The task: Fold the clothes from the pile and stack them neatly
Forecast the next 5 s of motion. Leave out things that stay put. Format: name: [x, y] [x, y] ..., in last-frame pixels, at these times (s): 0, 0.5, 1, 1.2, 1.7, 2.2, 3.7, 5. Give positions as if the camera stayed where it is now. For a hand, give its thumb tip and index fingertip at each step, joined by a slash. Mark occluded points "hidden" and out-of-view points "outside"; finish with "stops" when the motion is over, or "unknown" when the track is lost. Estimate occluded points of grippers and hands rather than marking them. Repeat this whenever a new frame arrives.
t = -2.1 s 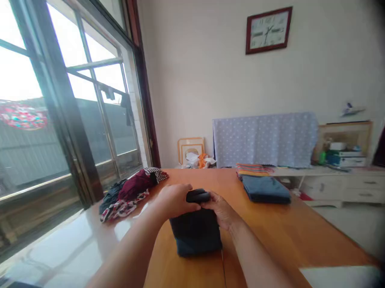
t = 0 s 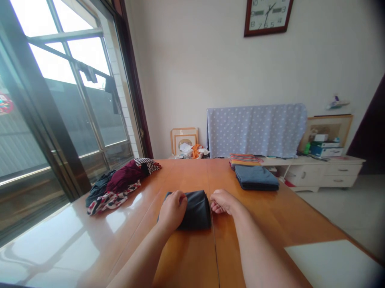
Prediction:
left hand: [186, 199]/[186, 200] [190, 203]/[188, 201] [191, 203]/[189, 203] [192, 204]/[190, 203] [194, 204]/[190, 205] [191, 205]/[188, 206] [193, 205]/[188, 207] [200, 210]/[191, 206]
right hand: [210, 200]/[212, 201] [202, 197]/[204, 202] [203, 203]/[202, 199] [202, 204]/[202, 201] [200, 203]/[201, 203] [198, 200]/[201, 203] [204, 199]/[203, 206] [206, 197]/[207, 197]

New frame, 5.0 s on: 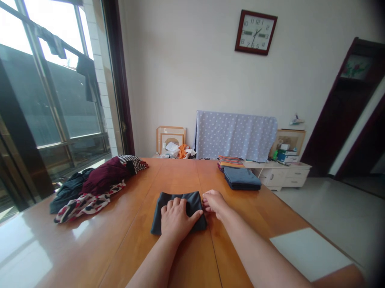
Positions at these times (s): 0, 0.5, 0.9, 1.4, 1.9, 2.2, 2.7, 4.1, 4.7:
left hand: [200, 211]/[188, 207] [199, 210]/[188, 208] [198, 207]/[188, 207] [200, 212]/[188, 208] [200, 213]/[189, 208] [202, 213]/[190, 207] [202, 212]/[189, 204] [178, 207]/[173, 198] [171, 207]/[164, 199]
right hand: [202, 198]/[203, 197] [206, 221]/[206, 217] [207, 220]/[205, 213] [208, 212]/[207, 210] [200, 193]/[200, 194] [197, 195]/[198, 191] [198, 187]/[196, 191] [183, 209]/[189, 197] [181, 211]/[188, 197]

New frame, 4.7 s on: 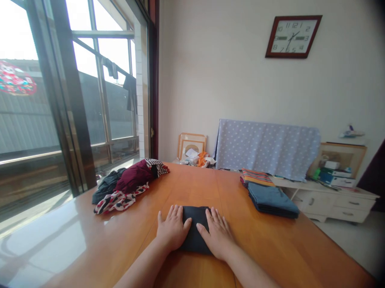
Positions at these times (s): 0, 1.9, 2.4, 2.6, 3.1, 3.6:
dark gray folded garment: [195, 229] [198, 228] [194, 227] [193, 228] [196, 230] [207, 238]
right hand: [200, 225]/[207, 210] [216, 223]/[219, 229] [212, 225]/[216, 226] [209, 225]/[213, 226] [210, 230]/[213, 228] [228, 241]/[218, 232]

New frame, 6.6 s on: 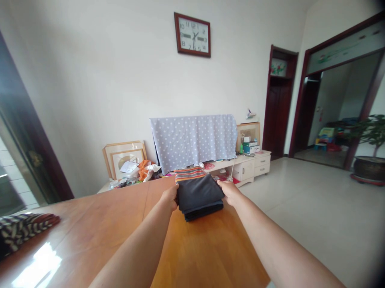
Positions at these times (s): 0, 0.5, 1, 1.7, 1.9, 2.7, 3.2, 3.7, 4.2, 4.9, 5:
right hand: [216, 180]/[215, 183] [215, 186]/[216, 181] [218, 178]/[218, 176] [203, 185]/[202, 184] [202, 186]/[202, 184] [231, 212]/[229, 212] outside outside outside outside outside

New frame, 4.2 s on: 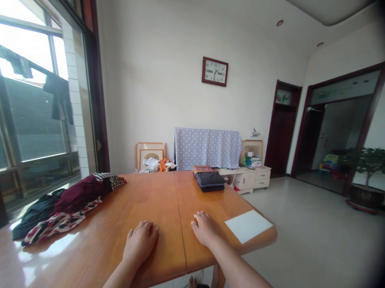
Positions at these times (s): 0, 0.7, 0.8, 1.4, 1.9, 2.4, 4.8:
left hand: [157, 228]/[153, 233] [157, 228]/[155, 233] [157, 228]/[155, 233] [155, 230]/[153, 235] [153, 232]/[153, 236] [152, 233]/[152, 237] [76, 219]/[76, 217]

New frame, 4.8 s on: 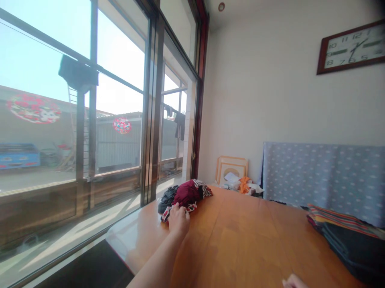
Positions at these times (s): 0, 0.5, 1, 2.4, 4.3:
maroon garment: [187, 193] [187, 193] [191, 196] [262, 264] [272, 269]
left hand: [187, 214]/[186, 212] [193, 207]/[190, 204] [221, 206]/[215, 194] [249, 238]/[241, 235] [230, 228]/[229, 228]

